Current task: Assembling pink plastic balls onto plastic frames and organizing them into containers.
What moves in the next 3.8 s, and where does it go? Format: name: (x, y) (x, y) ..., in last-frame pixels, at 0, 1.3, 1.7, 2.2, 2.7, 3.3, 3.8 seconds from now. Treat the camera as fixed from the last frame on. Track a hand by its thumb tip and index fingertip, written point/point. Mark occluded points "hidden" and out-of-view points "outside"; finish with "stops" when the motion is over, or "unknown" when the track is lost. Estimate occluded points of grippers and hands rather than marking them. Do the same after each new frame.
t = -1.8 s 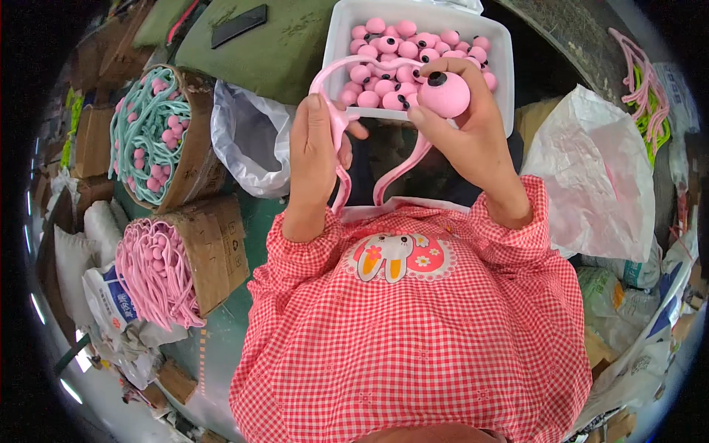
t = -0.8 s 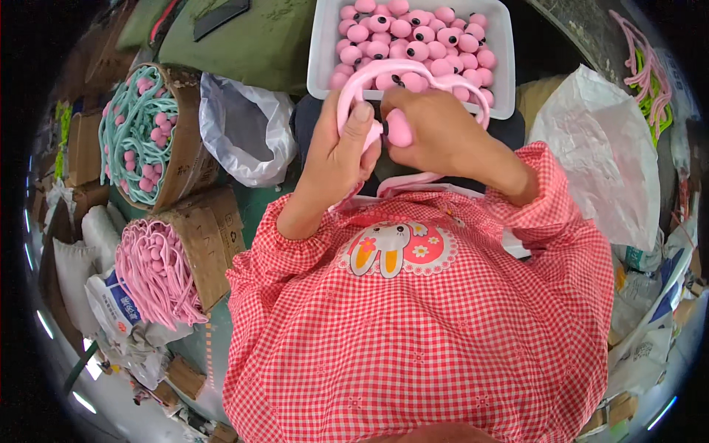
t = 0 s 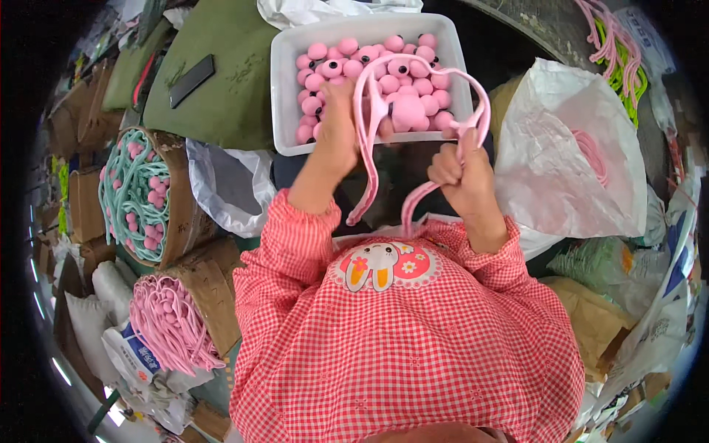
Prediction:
pink plastic massager frame: (419, 127) (396, 136) (401, 140) (398, 143) (397, 145) (393, 134) (405, 132)
pink plastic ball: (408, 110) (372, 116) (377, 118) (377, 119) (374, 119) (372, 104) (392, 106)
pink plastic ball: hidden (349, 141) (326, 141) (336, 140) (375, 147) (354, 128) (345, 18)
left hand: (350, 89)/(368, 90) (362, 160)/(351, 118) (342, 148)/(330, 123) (312, 130)/(347, 128) (389, 166)/(371, 123) (366, 140)/(357, 110) (353, 25)/(345, 17)
right hand: (469, 129)/(437, 131) (426, 121)/(404, 140) (426, 121)/(410, 143) (426, 117)/(410, 141) (400, 135)/(400, 141) (421, 100)/(404, 119) (439, 106)/(426, 123)

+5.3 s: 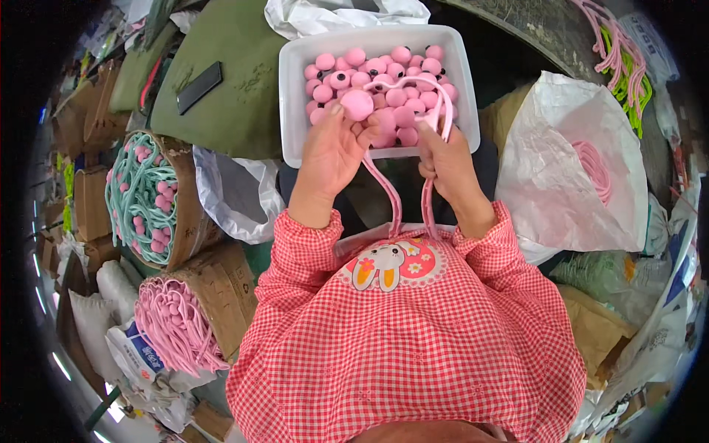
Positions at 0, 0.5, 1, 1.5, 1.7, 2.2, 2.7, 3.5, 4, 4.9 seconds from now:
pink plastic massager frame: (408, 142) (397, 144) (387, 151) (388, 158) (385, 166) (382, 169) (373, 173) (354, 172) (335, 157) (237, 204)
pink plastic ball: (382, 122) (362, 132) (350, 149) hidden hidden hidden hidden hidden (274, 161) (177, 241)
pink plastic ball: (357, 105) (367, 150) (302, 135) (369, 161) (370, 164) (367, 177) (352, 194) (338, 187) (302, 150) (171, 234)
left hand: (331, 106)/(357, 94) (381, 148)/(379, 123) (330, 129)/(316, 108) (396, 155)/(392, 128) (392, 161)/(388, 134) (387, 173)/(391, 146) (386, 185)/(387, 160) (369, 172)/(372, 156) (327, 154)/(308, 121) (234, 219)/(217, 230)
right hand: (420, 125)/(422, 131) (396, 138)/(405, 132) (403, 139)/(405, 138) (419, 132)/(409, 153) (417, 139)/(408, 161) (412, 147)/(407, 167) (398, 161)/(393, 172) (372, 155)/(372, 179) (375, 109)/(376, 142) (264, 212)/(270, 205)

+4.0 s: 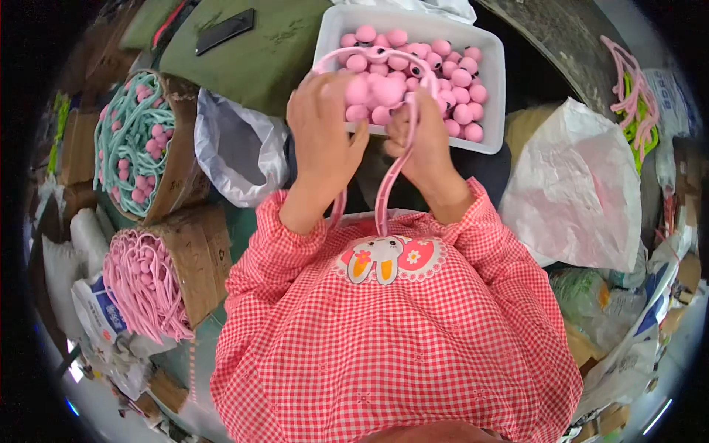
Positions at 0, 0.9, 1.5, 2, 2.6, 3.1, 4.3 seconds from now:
pink plastic massager frame: (371, 122) (239, 159) (246, 164) (253, 169) hidden hidden hidden
pink plastic ball: (357, 91) (171, 182) (219, 160) (222, 156) hidden hidden hidden
pink plastic ball: (387, 91) (165, 173) (223, 151) (229, 153) hidden hidden hidden
left hand: (357, 120)/(351, 80) (226, 178)/(205, 188) (236, 204)/(226, 199) (227, 213)/(216, 208) (272, 131)/(269, 127) (254, 137)/(258, 134) (405, 151)/(415, 144)
right hand: (416, 87)/(411, 119) (267, 172)/(274, 166) (254, 156)/(256, 157) (267, 191)/(274, 189) (345, 186)/(334, 176) (566, 203)/(566, 198) (683, 174)/(681, 161)

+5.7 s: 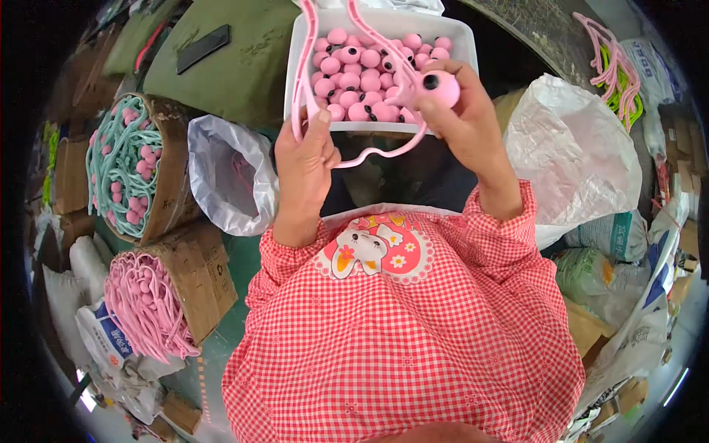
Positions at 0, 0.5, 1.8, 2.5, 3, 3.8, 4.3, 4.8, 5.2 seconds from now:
pink plastic massager frame: (357, 89) (368, 105) (366, 103) (361, 105) (414, 97) (460, 81) (395, 84) (414, 79) (391, 76)
pink plastic ball: (438, 90) (374, 132) (359, 129) (348, 136) (399, 125) (437, 89) (414, 93) (387, 98) hidden
pink plastic ball: hidden hidden hidden hidden hidden (382, 104) (411, 125) (409, 121) (392, 119)
left hand: (323, 109)/(325, 112) (315, 118)/(334, 136) (313, 121)/(327, 135) (298, 132)/(316, 152) (330, 108)/(355, 109) (385, 120)/(382, 85) (412, 137)/(406, 111) (403, 160)/(399, 158) (404, 142)/(402, 101)
right hand: (424, 100)/(423, 75) (360, 143)/(369, 114) (364, 142)/(352, 96) (378, 140)/(379, 136) (477, 98)/(446, 110) (493, 104)/(485, 101) (425, 108)/(418, 104) (416, 112)/(423, 100) (418, 105)/(419, 109)

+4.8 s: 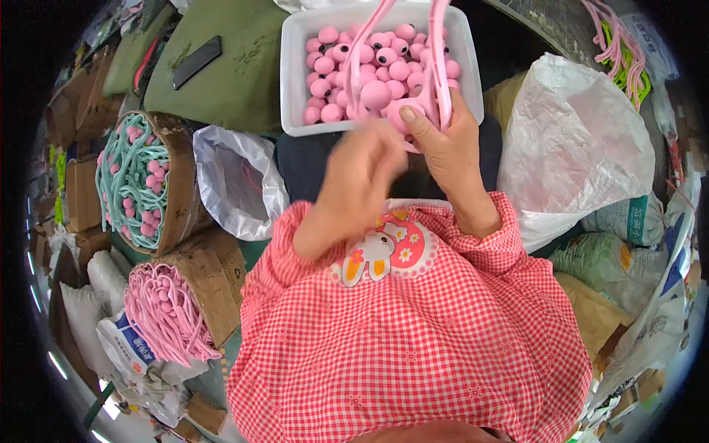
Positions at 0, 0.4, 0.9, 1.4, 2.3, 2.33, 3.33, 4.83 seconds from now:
pink plastic massager frame: (401, 72) (377, 72) (385, 78) (367, 100) (239, 175) (237, 181) (249, 184) hidden
pink plastic ball: (376, 95) hidden hidden hidden (246, 209) (247, 216) (250, 192) hidden
pink plastic ball: (401, 116) (383, 117) (391, 107) (383, 131) (256, 202) (256, 207) (239, 184) hidden
left hand: (398, 158)/(393, 157) (399, 138)/(390, 97) (399, 118)/(397, 89) (394, 146)/(398, 115) (230, 194)/(218, 180) (231, 200)/(223, 186) (267, 203)/(263, 198) (257, 176)/(251, 172)
right hand: (406, 108)/(414, 93) (408, 100)/(411, 103) (425, 101)/(426, 99) (410, 119)/(412, 118) (266, 181)/(273, 173) (262, 188)/(268, 179) (265, 186)/(267, 160) (255, 191)/(256, 181)

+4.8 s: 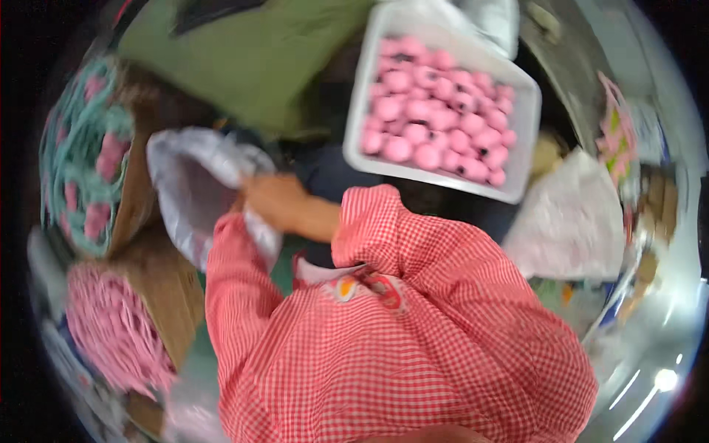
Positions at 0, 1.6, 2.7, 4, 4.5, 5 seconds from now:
pink plastic massager frame: hidden (547, 214) (625, 225) (429, 153) (419, 152) (486, 178)
left hand: (239, 175)/(230, 167) (554, 248)/(561, 238) (527, 252)/(545, 245) (311, 190)/(294, 173) (296, 188)/(306, 168) (420, 211)/(424, 196)
right hand: (253, 207)/(254, 192) (546, 230)/(542, 227) (659, 255)/(652, 235) (473, 130)/(453, 140) (467, 127)/(443, 138) (544, 175)/(542, 154)

